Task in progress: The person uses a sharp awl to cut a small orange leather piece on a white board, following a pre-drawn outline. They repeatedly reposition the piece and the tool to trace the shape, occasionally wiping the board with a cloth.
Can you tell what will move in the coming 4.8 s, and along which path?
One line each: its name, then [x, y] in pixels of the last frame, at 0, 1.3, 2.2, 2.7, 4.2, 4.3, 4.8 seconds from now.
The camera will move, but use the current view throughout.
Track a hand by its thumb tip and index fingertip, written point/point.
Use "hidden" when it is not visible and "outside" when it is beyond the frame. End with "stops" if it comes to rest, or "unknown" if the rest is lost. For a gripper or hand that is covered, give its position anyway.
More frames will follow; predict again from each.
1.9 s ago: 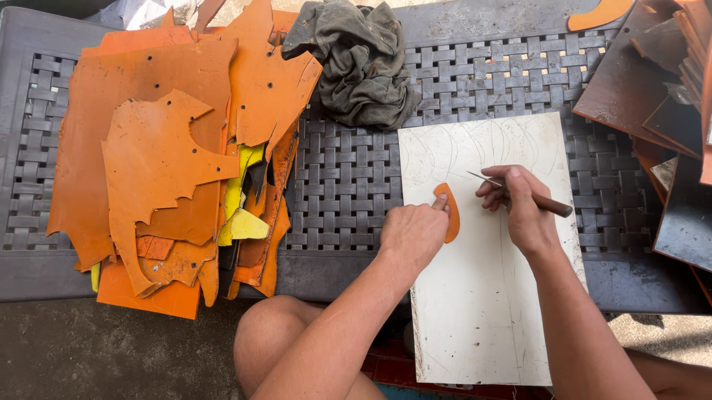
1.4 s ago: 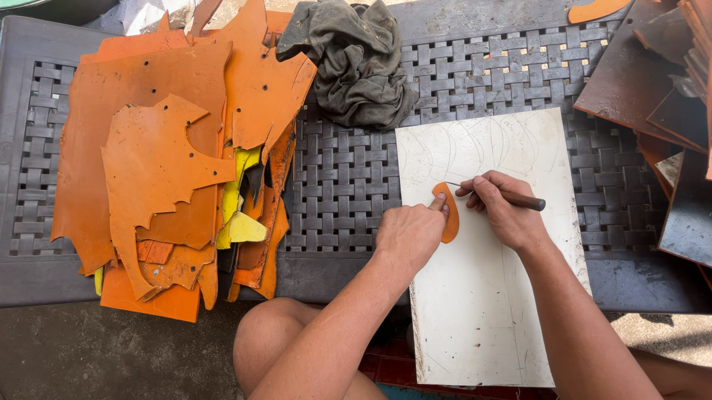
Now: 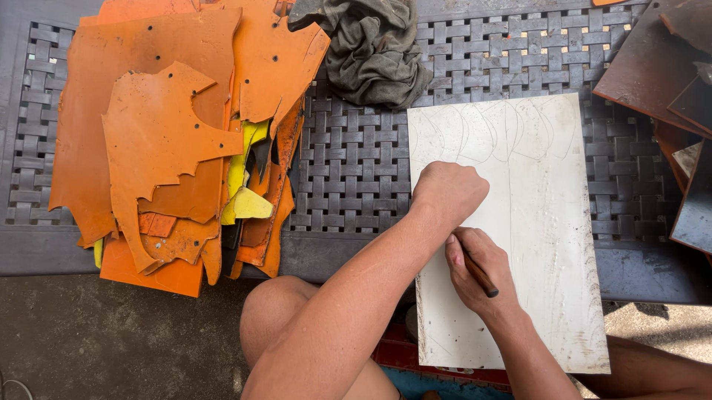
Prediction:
awl with brown wooden handle: [468, 263] [452, 160] [452, 127] [471, 119] [470, 253] [466, 253] [529, 246]
left hand: [453, 197]/[451, 201] [462, 232]/[462, 225] [459, 235]/[459, 205] [456, 231]/[456, 216] [453, 194]/[451, 197] stops
right hand: [451, 238]/[449, 240] [424, 172]/[440, 186] [426, 129]/[446, 154] [442, 114]/[461, 143] [455, 229]/[449, 240] [449, 228]/[449, 240] [515, 217]/[497, 232]

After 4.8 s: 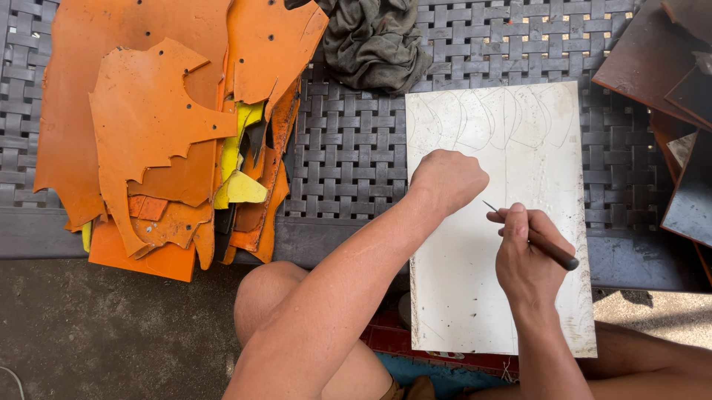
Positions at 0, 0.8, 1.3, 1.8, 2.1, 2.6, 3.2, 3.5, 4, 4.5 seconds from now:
small curved orange template piece: hidden [458, 179] [457, 182] [457, 184] [453, 188] [429, 241] [453, 226] [476, 189] [477, 180] [476, 180]
awl with brown wooden handle: [532, 236] [511, 162] [509, 177] [485, 253] [678, 271] [681, 305] [499, 253] [507, 216] [504, 208] [504, 208]
left hand: [449, 185]/[448, 191] [446, 185]/[437, 186] [436, 181]/[430, 187] [430, 189]/[428, 192] [442, 215]/[435, 198] [421, 268]/[407, 244] [449, 245]/[450, 213] [476, 204]/[473, 174] [466, 196]/[472, 171] [468, 197]/[472, 174]
right hand: [517, 206]/[498, 221] [504, 135]/[481, 154] [497, 152]/[480, 173] [473, 224]/[455, 243] [681, 227]/[622, 238] [659, 264]/[639, 265] [466, 261]/[475, 232] [473, 221]/[481, 193] [467, 219]/[480, 189] [468, 217]/[479, 189]

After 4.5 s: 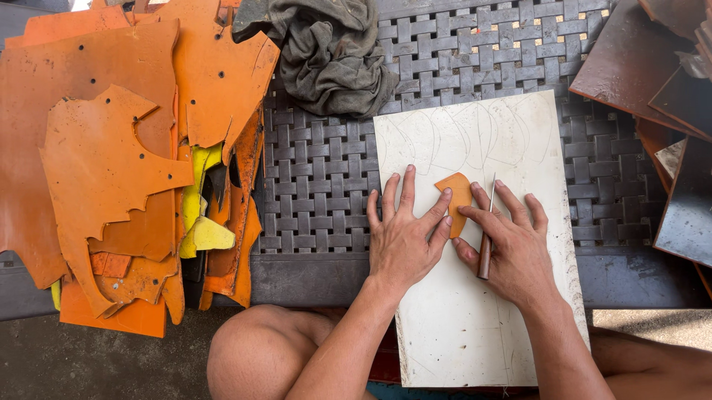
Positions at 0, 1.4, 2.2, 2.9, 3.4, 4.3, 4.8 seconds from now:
awl with brown wooden handle: [487, 231] [489, 229] [485, 229] [519, 138] [511, 135] [501, 269] [454, 295]
left hand: [449, 221]/[452, 195] [432, 221]/[452, 195] [451, 224]/[449, 192] [444, 214]/[448, 184] [446, 213]/[451, 181] [435, 226]/[441, 199] [455, 212]/[456, 214]
right hand: [450, 243]/[460, 211] [452, 242]/[460, 214] [450, 243]/[460, 214] [499, 115]/[482, 149] [489, 115]/[480, 150] [488, 240]/[471, 256] [441, 279]/[447, 257]

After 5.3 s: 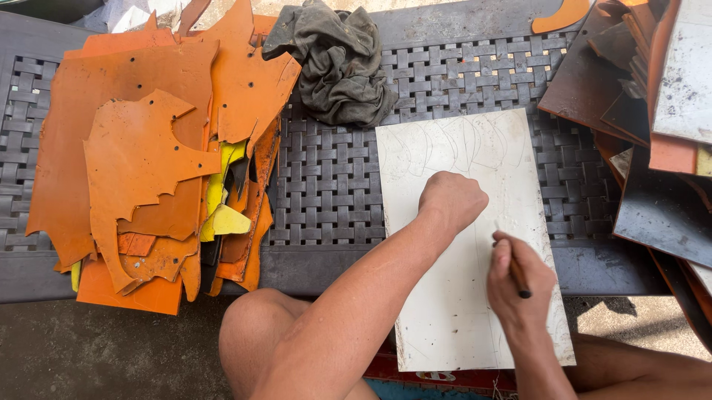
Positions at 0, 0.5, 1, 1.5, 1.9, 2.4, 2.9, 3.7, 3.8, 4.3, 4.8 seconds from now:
small curved orange template piece: [444, 207] [443, 210] [437, 211] [438, 200] [438, 198] [439, 196] [432, 254] [464, 256] [462, 257] [458, 238] [470, 206]
awl with brown wooden handle: [512, 263] [439, 161] [434, 168] [426, 152] [454, 138] [484, 115] [606, 252] [544, 258] [542, 254] [501, 250] [492, 228]
left hand: [449, 209]/[451, 213] [456, 219]/[457, 222] [454, 223]/[453, 220] [455, 232]/[454, 215] [445, 227]/[449, 190] [449, 216]/[450, 205] [424, 289]/[425, 269] [422, 254]/[455, 238] [421, 249]/[448, 240] [455, 264]/[454, 224] [467, 226]/[471, 191]
right hand: [503, 239]/[494, 234] [413, 164]/[427, 185] [407, 175]/[432, 197] [400, 156]/[417, 165] [430, 137]/[438, 160] [460, 113]/[475, 135] [572, 249]/[570, 239] [526, 258]/[522, 248] [525, 253]/[523, 245] [477, 266]/[478, 234] [466, 238]/[471, 211]

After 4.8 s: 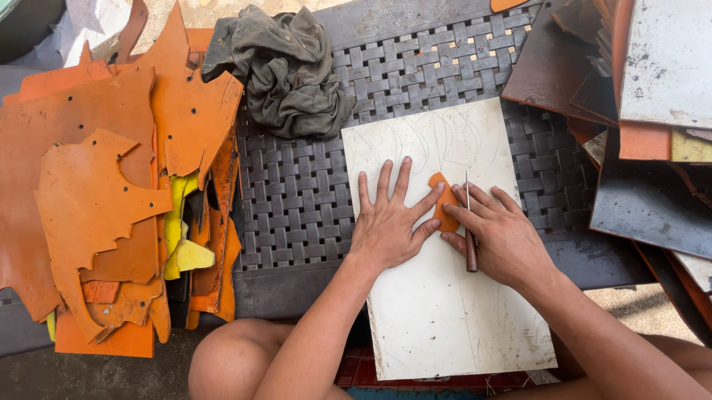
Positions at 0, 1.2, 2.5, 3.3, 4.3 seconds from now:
awl with brown wooden handle: [469, 224] [474, 218] [475, 219] [479, 215] [501, 177]
left hand: [443, 223]/[445, 185] [445, 219]/[442, 191] [420, 208]/[443, 187] [432, 213]/[444, 190] [427, 215]/[425, 211]
right hand: [442, 237]/[447, 207] [448, 232]/[454, 203] [447, 233]/[454, 206] [452, 225]/[458, 202] [475, 159]/[471, 182]

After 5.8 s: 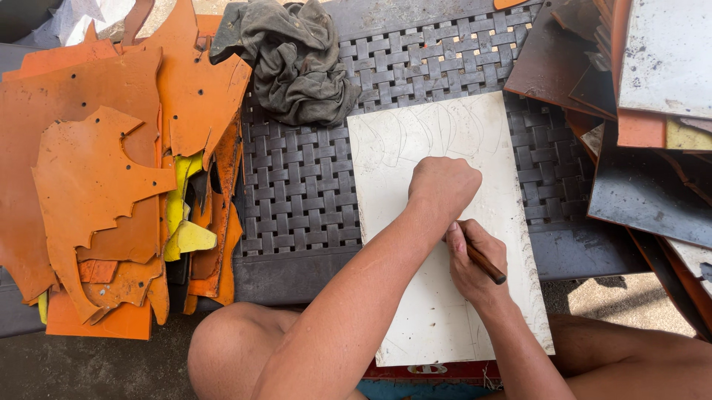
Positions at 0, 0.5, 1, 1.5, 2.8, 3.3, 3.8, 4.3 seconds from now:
small curved orange template piece: hidden [438, 161] [438, 197] [436, 199] [438, 186] [402, 238] [399, 245] [466, 195]
awl with brown wooden handle: [475, 254] [611, 222] [436, 157] [428, 154] [495, 118] [589, 245] [577, 245] [503, 215]
left hand: [443, 197]/[443, 199] [444, 205]/[449, 204] [462, 226]/[456, 219] [461, 226]/[458, 223] [455, 224]/[450, 213] [397, 263]/[383, 226] [390, 258]/[391, 232] [463, 216]/[463, 189]
right hand: [449, 225]/[449, 243] [592, 172]/[573, 201] [407, 165]/[427, 184] [406, 165]/[428, 174] [466, 109]/[469, 136] [541, 239]/[544, 231] [540, 237]/[548, 235] [476, 237]/[479, 185]

